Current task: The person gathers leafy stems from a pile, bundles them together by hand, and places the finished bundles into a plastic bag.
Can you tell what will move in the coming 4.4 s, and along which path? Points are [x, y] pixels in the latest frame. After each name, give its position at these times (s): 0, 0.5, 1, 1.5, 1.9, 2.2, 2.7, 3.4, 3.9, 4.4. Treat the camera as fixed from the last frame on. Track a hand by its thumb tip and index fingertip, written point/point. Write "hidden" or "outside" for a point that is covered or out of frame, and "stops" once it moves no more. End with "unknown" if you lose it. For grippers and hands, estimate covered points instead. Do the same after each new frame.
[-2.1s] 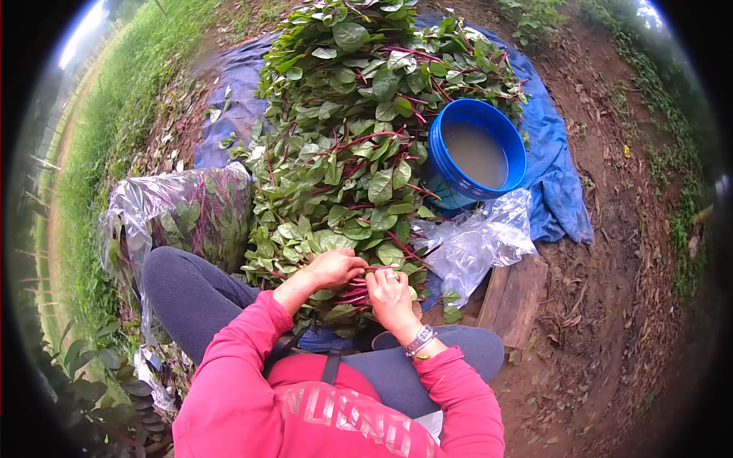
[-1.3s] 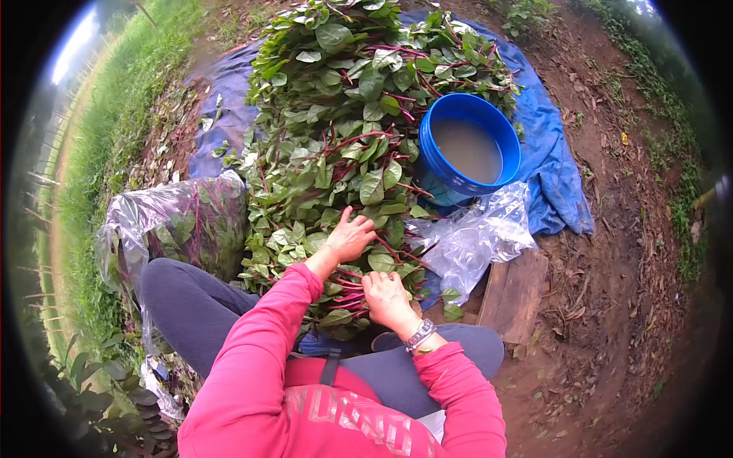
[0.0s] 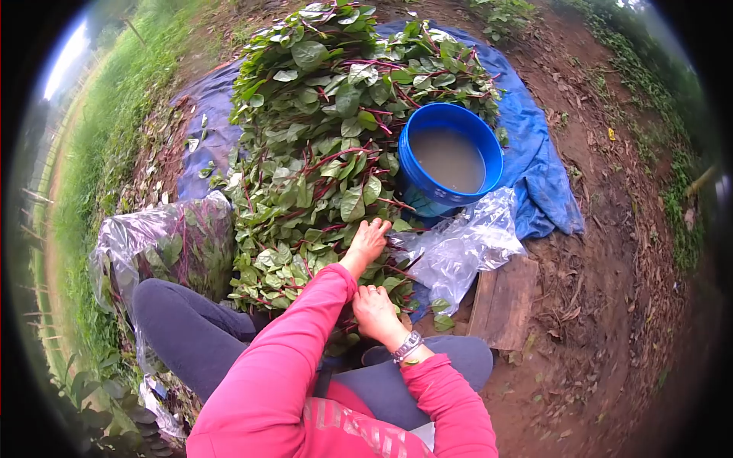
bundle of red-stemmed leafy greens: [347, 321] [327, 311] [336, 313] [345, 322] [334, 312] [334, 312] [324, 311] [326, 319] [330, 313] [315, 311]
left hand: [376, 242]/[378, 241] [326, 254]/[320, 258] [366, 244]/[359, 244] [369, 243]/[369, 242] [370, 221]/[369, 219] [364, 223]/[362, 223] [311, 236]/[314, 225] [349, 286]/[351, 283] [355, 234]/[358, 231] [319, 236]/[321, 235]
right hand: [364, 312]/[360, 300] [359, 314]/[353, 300] [363, 313]/[356, 300] [363, 318]/[357, 301] [360, 313]/[354, 300] [362, 313]/[355, 300] [361, 311]/[354, 300] [358, 314]/[349, 300] [356, 309]/[350, 299] [351, 313]/[343, 300]

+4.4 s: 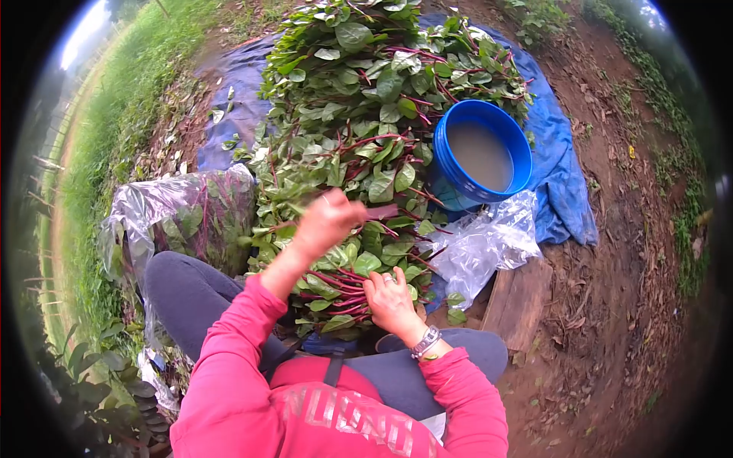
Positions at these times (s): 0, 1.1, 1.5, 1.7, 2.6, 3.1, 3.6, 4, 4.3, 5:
single red leafy stem: [349, 213] [299, 183] [275, 200] [270, 206] [346, 231] [342, 230] [363, 248] [360, 262] [363, 246] [357, 235]
left hand: [356, 218]/[359, 217] [276, 167]/[288, 160] [263, 185]/[271, 177] [252, 187]/[255, 185] [342, 218]/[349, 216] [331, 191]/[343, 197] [359, 250]/[385, 234] [360, 284]/[375, 268] [365, 259]/[376, 249] [341, 232]/[347, 225]

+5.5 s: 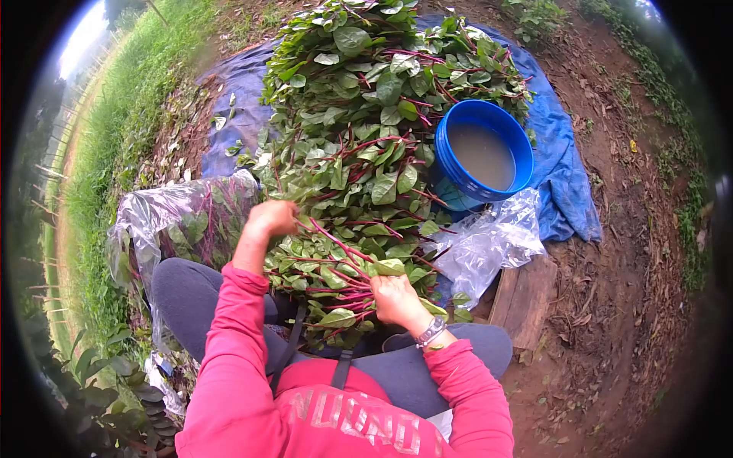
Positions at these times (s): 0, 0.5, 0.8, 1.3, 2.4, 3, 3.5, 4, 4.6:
bundle of red-stemmed leafy greens: [342, 292] [340, 295] [345, 295] [334, 288] [346, 300] [344, 292] [353, 298] [349, 298] [358, 297]
left hand: [296, 227]/[295, 215] [370, 239]/[376, 217] [344, 201]/[355, 213] [232, 111]/[221, 110] [363, 277]/[376, 278] [313, 249]/[316, 245] [371, 228]/[380, 223] [366, 273]/[370, 268] [378, 237]/[374, 230]

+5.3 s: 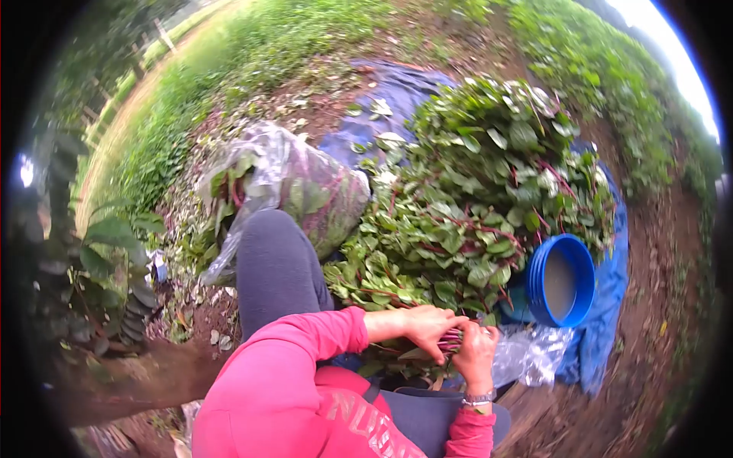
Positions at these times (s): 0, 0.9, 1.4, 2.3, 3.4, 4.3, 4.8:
bundle of red-stemmed leafy greens: [418, 347] [125, 196] [242, 219] [251, 216] [208, 221] hidden hidden
clear plastic bag of greens: [286, 192] [283, 196] [276, 167] [277, 186] [231, 173] [284, 143] [294, 186]
left hand: [439, 359]/[468, 318] [100, 193]/[110, 156] [301, 162]/[275, 141] [275, 216]/[266, 172] [229, 170]/[209, 141] [230, 192]/[224, 178] [213, 236]/[212, 239]
right hand: [456, 341]/[463, 326] [259, 159]/[274, 140] [266, 91]/[270, 95] [274, 216]/[276, 235] [271, 146]/[270, 99] [364, 59]/[357, 61] [367, 116]/[364, 107]

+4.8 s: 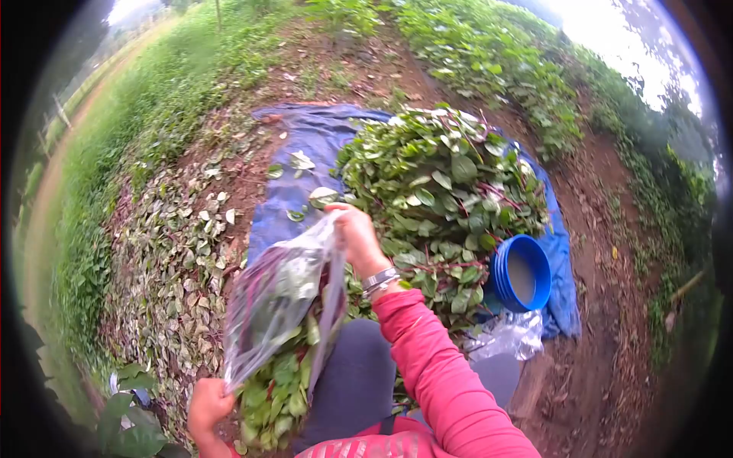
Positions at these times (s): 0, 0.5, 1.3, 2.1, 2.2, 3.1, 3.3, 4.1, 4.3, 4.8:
clear plastic bag of greens: [286, 309] [304, 312] stops
small bundle of red-stemmed leafy greens: hidden hidden [449, 365] [448, 380] [452, 382] [447, 371] [445, 372] [443, 365] [447, 364] [448, 370]
left hand: [231, 390]/[229, 390] [374, 283]/[368, 276] [440, 320]/[439, 313] [445, 353]/[451, 342] [436, 353]/[438, 346] [443, 333]/[446, 328] [436, 341]/[437, 338] [402, 337]/[409, 332] [432, 361]/[439, 358] [435, 366]/[437, 362]
right hand: [335, 212]/[327, 201] [413, 358]/[411, 339] [459, 368]/[464, 359] [462, 382]/[463, 382] [467, 387]/[467, 385] [466, 376]/[462, 366] [464, 378]/[460, 370] [472, 371]/[468, 367] stops

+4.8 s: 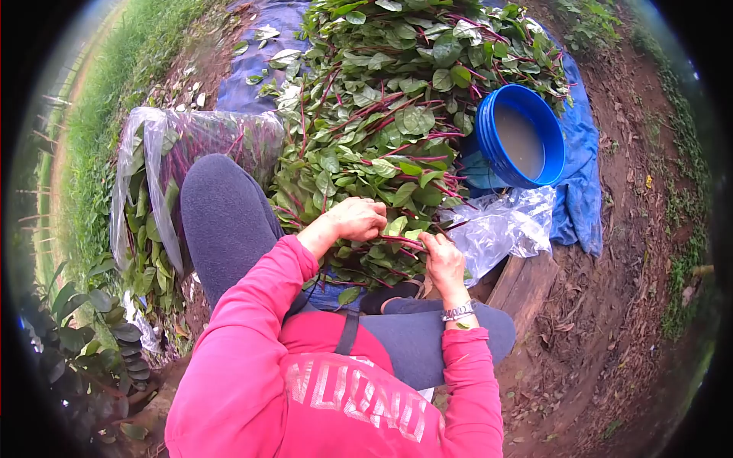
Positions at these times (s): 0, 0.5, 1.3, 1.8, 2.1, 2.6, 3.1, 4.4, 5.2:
small bundle of red-stemmed leafy greens: [393, 238] [395, 233] [395, 224] [393, 217] [373, 274] [377, 284] [369, 278] [378, 261] [372, 252]
left hand: [375, 230]/[380, 225] [373, 212]/[367, 210] [374, 200]/[371, 196] [313, 158]/[307, 150] [329, 205]/[333, 200] [339, 172]/[337, 172] [391, 239]/[389, 232] [395, 225]/[399, 214] [376, 142]/[371, 130]
right hand: [429, 247]/[423, 237] [430, 247]/[424, 237] [423, 247]/[421, 235] [434, 245]/[430, 232] [411, 276]/[404, 274] [413, 293]/[405, 286] [402, 285]/[391, 267] [404, 270]/[404, 262] [405, 260]/[405, 255]

